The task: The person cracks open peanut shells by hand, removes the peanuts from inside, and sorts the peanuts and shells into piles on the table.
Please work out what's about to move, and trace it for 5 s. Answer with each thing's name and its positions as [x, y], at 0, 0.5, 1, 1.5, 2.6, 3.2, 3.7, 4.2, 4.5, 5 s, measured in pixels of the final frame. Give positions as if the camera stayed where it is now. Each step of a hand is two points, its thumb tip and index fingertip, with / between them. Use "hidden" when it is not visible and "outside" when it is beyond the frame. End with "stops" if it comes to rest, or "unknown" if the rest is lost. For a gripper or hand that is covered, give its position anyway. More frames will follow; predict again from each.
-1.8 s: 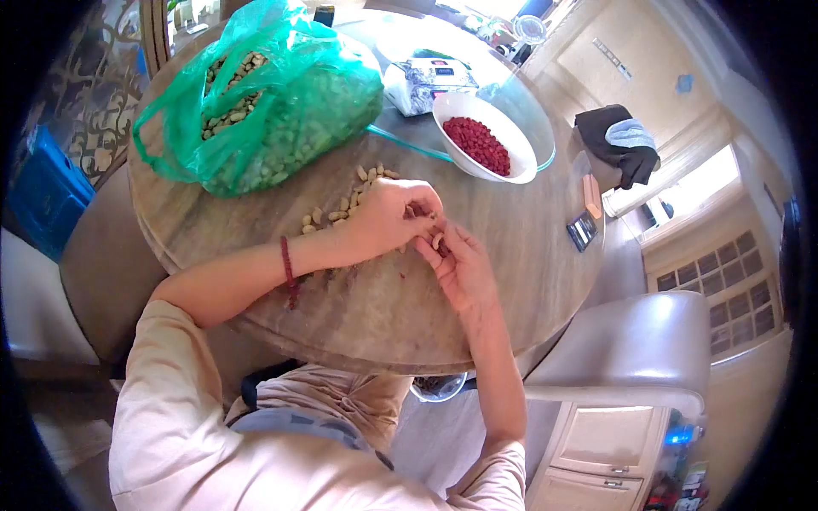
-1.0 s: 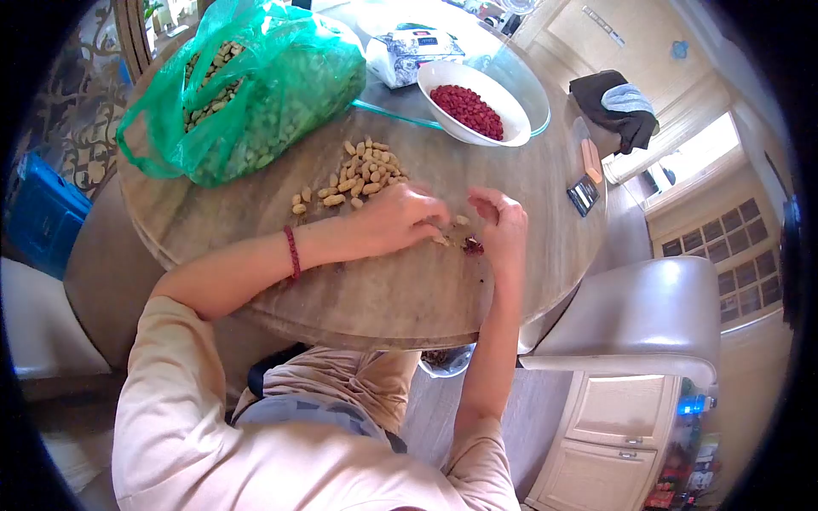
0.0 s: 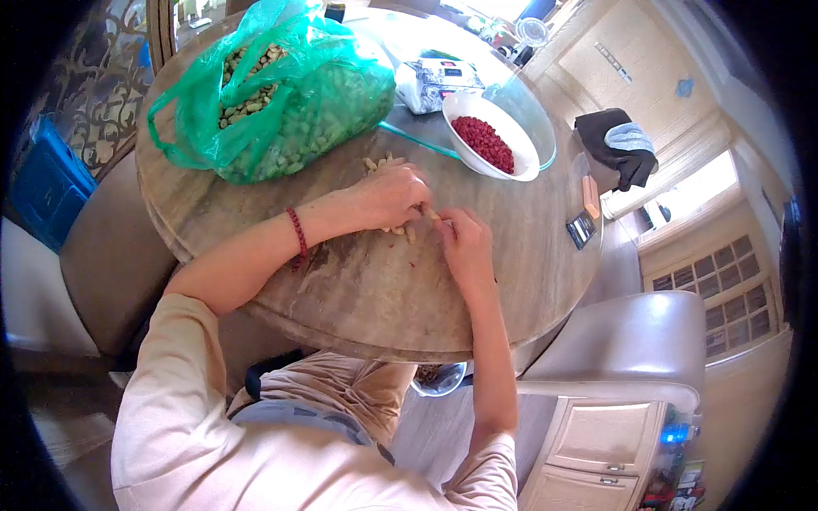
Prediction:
peanut in shell: [432, 215] [458, 216] [466, 233] [457, 225] [456, 223] [453, 204] [453, 209] [450, 225] hidden hidden
left hand: [417, 214]/[423, 208] [450, 222]/[448, 213] [451, 239]/[462, 228] [449, 232]/[453, 223] [451, 217]/[451, 214] [452, 208]/[453, 201] [452, 210]/[452, 206] [448, 234]/[448, 224] [443, 226]/[451, 213] [423, 197]/[432, 189]
right hand: [440, 221]/[440, 215] [457, 219]/[462, 215] [457, 227]/[467, 242] [459, 221]/[461, 236] [468, 214]/[457, 224] [479, 227]/[466, 218] [454, 230]/[460, 206] [508, 218]/[505, 223] [528, 220]/[521, 220] [416, 243]/[420, 236]

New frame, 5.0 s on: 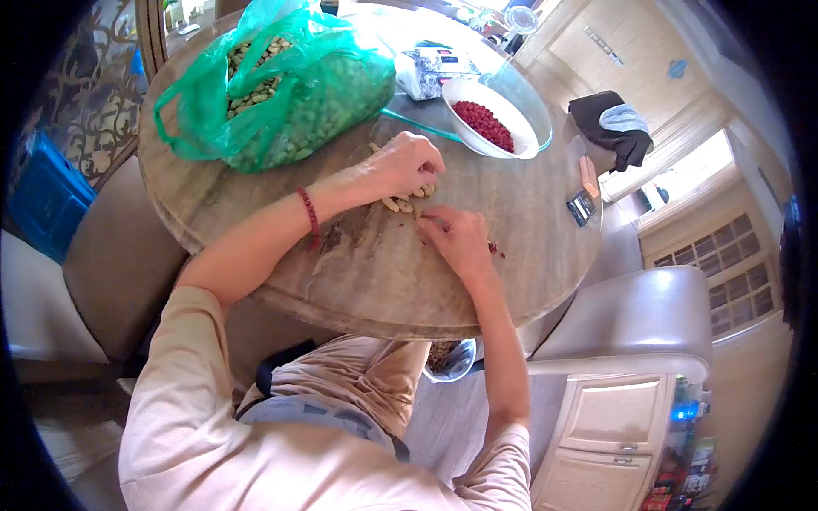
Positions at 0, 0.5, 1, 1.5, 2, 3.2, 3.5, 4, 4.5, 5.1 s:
peanut in shell: hidden hidden [453, 202] [466, 201] [465, 206] [456, 215] [462, 210] [466, 204] [471, 205] [452, 221]
left hand: [430, 176]/[438, 168] [419, 212]/[419, 209] [450, 208]/[459, 200] [458, 212]/[471, 197] [462, 210]/[470, 196] [450, 225]/[462, 216] [459, 218]/[459, 211] [463, 209]/[462, 202] [460, 196]/[465, 190] [454, 206]/[457, 195]
right hand: [425, 221]/[429, 214] [456, 209]/[459, 209] [462, 207]/[464, 203] [478, 203]/[479, 199] [470, 206]/[474, 198] [459, 209]/[468, 223] [465, 206]/[465, 222] [472, 203]/[469, 211] [485, 202]/[476, 201] [472, 214]/[476, 209]

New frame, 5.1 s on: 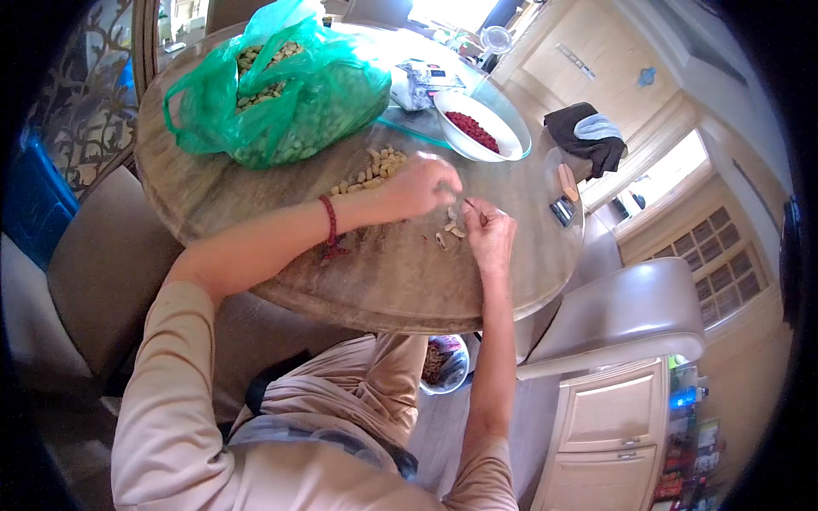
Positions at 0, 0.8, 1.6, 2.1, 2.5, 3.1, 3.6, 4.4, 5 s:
peanut in shell: hidden hidden [423, 207] [454, 200] [469, 197] [468, 196] [469, 198] [468, 210] [468, 201]
left hand: [452, 201]/[455, 191] [425, 205]/[435, 191] [429, 202]/[436, 198] [449, 199]/[453, 194] [466, 193]/[469, 192] [463, 194]/[467, 191] [462, 202]/[470, 194] [463, 218]/[478, 204] [463, 200]/[466, 197]
right hand: [468, 210]/[471, 206] [456, 225]/[454, 219] [462, 218]/[459, 216] [465, 211]/[465, 210] [471, 203]/[473, 199] [468, 207]/[473, 198] [469, 204]/[473, 196] [471, 205]/[476, 217] [479, 200]/[470, 202]

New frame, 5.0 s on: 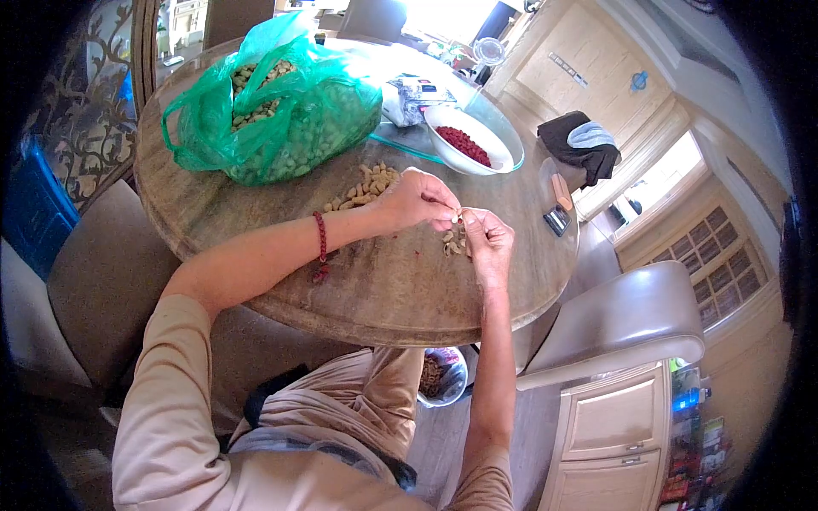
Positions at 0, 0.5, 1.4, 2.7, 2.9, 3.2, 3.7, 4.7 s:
peanut in shell: hidden hidden hidden [425, 206] [444, 216] [447, 215] [461, 213] [462, 217]
left hand: [452, 214]/[456, 212] [450, 214]/[451, 212] [451, 213]/[452, 210] [435, 216]/[439, 212] [442, 219]/[449, 212] [449, 221]/[462, 210] [419, 224]/[424, 217] [460, 224]/[459, 223]
right hand: [468, 214]/[461, 215] [464, 214]/[454, 219] [459, 224]/[451, 230] [450, 232]/[451, 229] [451, 225]/[448, 224] [452, 223]/[447, 223] [464, 218]/[459, 213] [460, 227]/[470, 211]

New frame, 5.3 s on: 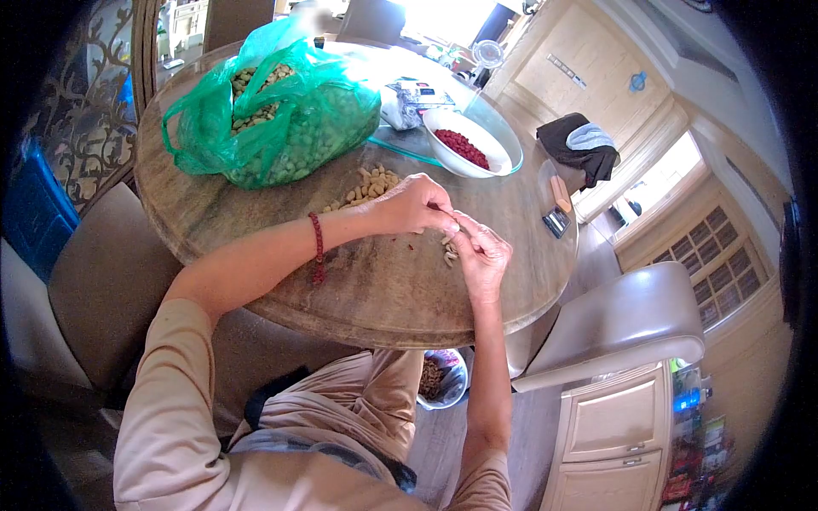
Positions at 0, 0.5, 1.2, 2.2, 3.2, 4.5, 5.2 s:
peanut in shell: hidden hidden hidden [418, 235] [456, 226] stops
left hand: [448, 228]/[445, 223] [457, 213]/[458, 219] [451, 195]/[456, 212] [420, 227]/[419, 222] [449, 240]/[455, 226] [454, 223]/[456, 219] [456, 226]/[462, 222]
right hand: [451, 229]/[460, 211] [458, 227]/[463, 223] [463, 226]/[468, 222] [470, 232]/[470, 227] [453, 226]/[453, 226] [474, 220]/[467, 219] [453, 228]/[456, 217]

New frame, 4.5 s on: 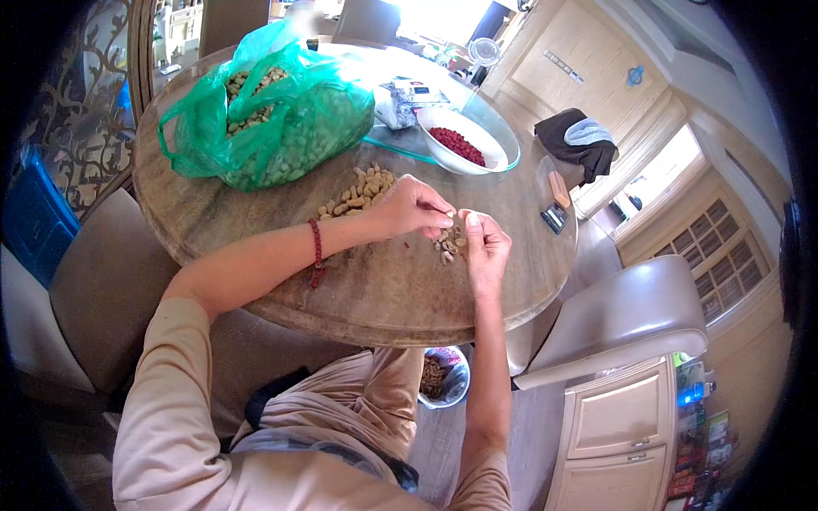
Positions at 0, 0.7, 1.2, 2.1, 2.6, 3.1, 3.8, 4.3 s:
peanut in shell: [456, 213] [453, 217] [448, 218] [452, 218] [451, 220] [450, 220] [439, 213] [449, 220]
left hand: [448, 220]/[451, 216] [451, 223]/[457, 218] [448, 225]/[452, 219] [444, 214]/[450, 209] [447, 218]/[453, 212] [447, 220]/[450, 207] [434, 213]/[441, 201] [444, 218]/[457, 208]
right hand: [469, 216]/[462, 216] [448, 225]/[451, 213] [456, 219]/[453, 217] [463, 218]/[451, 218] [463, 217]/[452, 216] [459, 218]/[447, 219] [446, 228]/[445, 221] [447, 226]/[444, 229]

